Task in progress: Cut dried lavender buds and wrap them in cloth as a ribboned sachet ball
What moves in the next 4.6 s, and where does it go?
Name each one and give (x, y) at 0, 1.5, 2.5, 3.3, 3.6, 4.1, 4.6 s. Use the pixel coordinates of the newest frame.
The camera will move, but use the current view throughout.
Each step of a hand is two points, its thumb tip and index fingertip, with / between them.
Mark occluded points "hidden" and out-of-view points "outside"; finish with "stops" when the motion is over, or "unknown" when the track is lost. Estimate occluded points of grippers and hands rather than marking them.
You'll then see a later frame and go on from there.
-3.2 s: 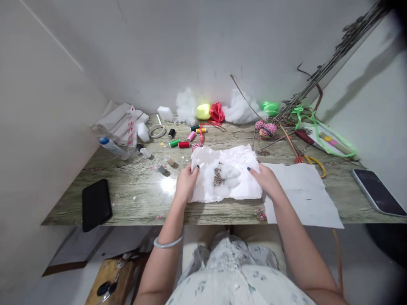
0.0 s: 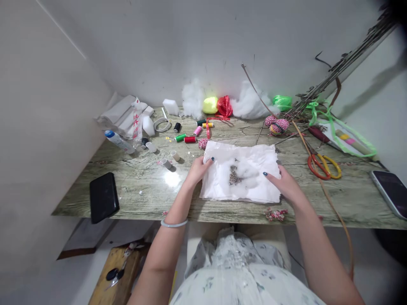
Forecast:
small tuft of white cotton: hidden hidden hidden hidden (211, 193) (165, 188) (220, 167)
left hand: (213, 160)/(212, 163) (223, 163)/(226, 157) (220, 156)/(220, 148) (220, 198)/(223, 194) (213, 198)/(216, 196) (169, 192)/(168, 193) (216, 175)/(214, 168)
right hand: (265, 173)/(269, 166) (250, 158)/(251, 154) (253, 188)/(253, 182) (230, 191)/(223, 187) (228, 187)/(224, 187) (228, 187)/(224, 188) (227, 170)/(222, 168)

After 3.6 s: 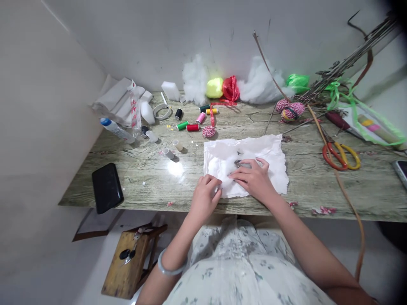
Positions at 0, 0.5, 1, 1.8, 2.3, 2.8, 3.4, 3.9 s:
small tuft of white cotton: (216, 184) (168, 180) (227, 158) hidden hidden hidden hidden hidden
left hand: (219, 190)/(222, 188) (172, 184)/(172, 185) (223, 166)/(221, 158) (226, 185)/(225, 173) (233, 183)/(229, 167) (223, 173)/(220, 160) (191, 186)/(196, 172) (219, 180)/(216, 181)
right hand: (235, 178)/(230, 178) (235, 179)/(230, 179) (235, 161)/(229, 159) (265, 168)/(269, 153) (251, 183)/(255, 168) (255, 185)/(266, 168) (285, 179)/(294, 169) (271, 179)/(280, 165)

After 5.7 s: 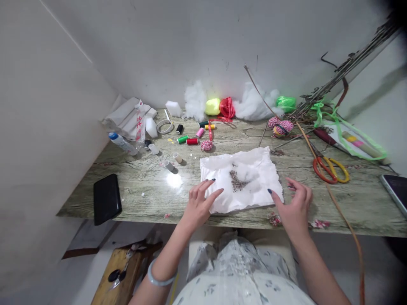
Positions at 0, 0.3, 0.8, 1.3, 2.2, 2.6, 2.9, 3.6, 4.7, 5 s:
white cloth with cotton and lavender filling: (239, 180) (240, 178) (240, 179) (243, 177) (245, 174) (246, 173) (246, 172) (241, 177) (240, 176) (239, 174)
left hand: (206, 200)/(221, 192) (214, 200)/(224, 202) (203, 199)/(218, 197) (225, 190)/(230, 190) (227, 177)/(228, 174) (222, 175)/(223, 170) (217, 172)/(218, 173) (217, 178)/(221, 178) (237, 209)/(227, 181) (229, 195)/(230, 192)
right hand: (273, 193)/(287, 181) (237, 217)/(242, 209) (247, 207)/(255, 192) (244, 198)/(242, 195) (275, 189)/(283, 177) (286, 190)/(285, 173) (273, 197)/(289, 171) (264, 189)/(261, 192) (245, 181)/(247, 182) (245, 182)/(246, 182)

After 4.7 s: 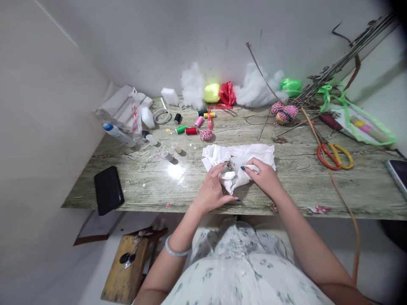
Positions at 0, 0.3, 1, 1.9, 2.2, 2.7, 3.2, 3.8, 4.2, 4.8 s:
white cloth with cotton and lavender filling: (240, 164) (239, 163) (238, 162) (236, 161) (233, 163) (235, 163) (226, 163) (227, 163) (228, 161) (234, 162)
left hand: (237, 197)/(227, 170) (229, 183)/(230, 181) (232, 180)/(235, 174) (231, 177)/(231, 181) (231, 177)/(230, 181) (232, 177)/(233, 178) (230, 176)/(231, 178) (217, 179)/(203, 163) (224, 170)/(222, 167) (227, 178)/(231, 173)
right hand: (245, 169)/(247, 171) (245, 170)/(246, 171) (243, 172)/(240, 171) (252, 168)/(255, 159) (250, 173)/(250, 166) (249, 169)/(249, 163) (239, 176)/(234, 169) (241, 179)/(240, 176) (241, 178)/(241, 168) (239, 177)/(240, 173)

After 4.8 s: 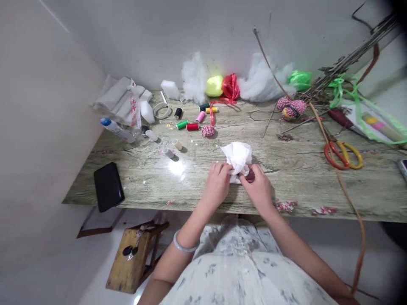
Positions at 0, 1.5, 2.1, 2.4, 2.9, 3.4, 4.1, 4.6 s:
white cloth with cotton and lavender filling: (237, 160) (240, 170) (241, 173) (241, 171) (236, 170) (239, 171) (242, 172) (239, 173)
left hand: (230, 176)/(234, 172) (233, 173)/(236, 172) (230, 173)/(233, 170) (231, 172)/(232, 171) (227, 174)/(230, 175) (236, 168)/(236, 170) (238, 171)/(240, 175) (236, 172)/(238, 176)
right hand: (242, 175)/(244, 171) (246, 161)/(236, 163) (245, 180)/(238, 181) (249, 181)/(241, 179) (245, 174)/(237, 175) (246, 177)/(238, 176) (252, 176)/(253, 166) (245, 176)/(240, 169)

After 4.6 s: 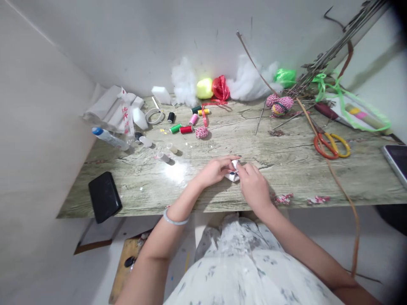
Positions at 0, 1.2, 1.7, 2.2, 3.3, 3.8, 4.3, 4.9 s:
white cloth with cotton and lavender filling: (234, 171) (234, 152) (232, 158) (233, 159) (236, 151) hidden hidden (222, 149)
left hand: (231, 170)/(233, 175) (236, 135)/(238, 142) (234, 142)/(233, 148) (237, 142)/(238, 146) (240, 150)/(236, 134) (243, 154)/(246, 144) (245, 153)/(248, 150) (221, 140)/(224, 141)
right hand: (240, 174)/(235, 168) (246, 160)/(247, 138) (239, 152)/(231, 146) (238, 146)/(234, 145) (235, 141)/(235, 144) unknown

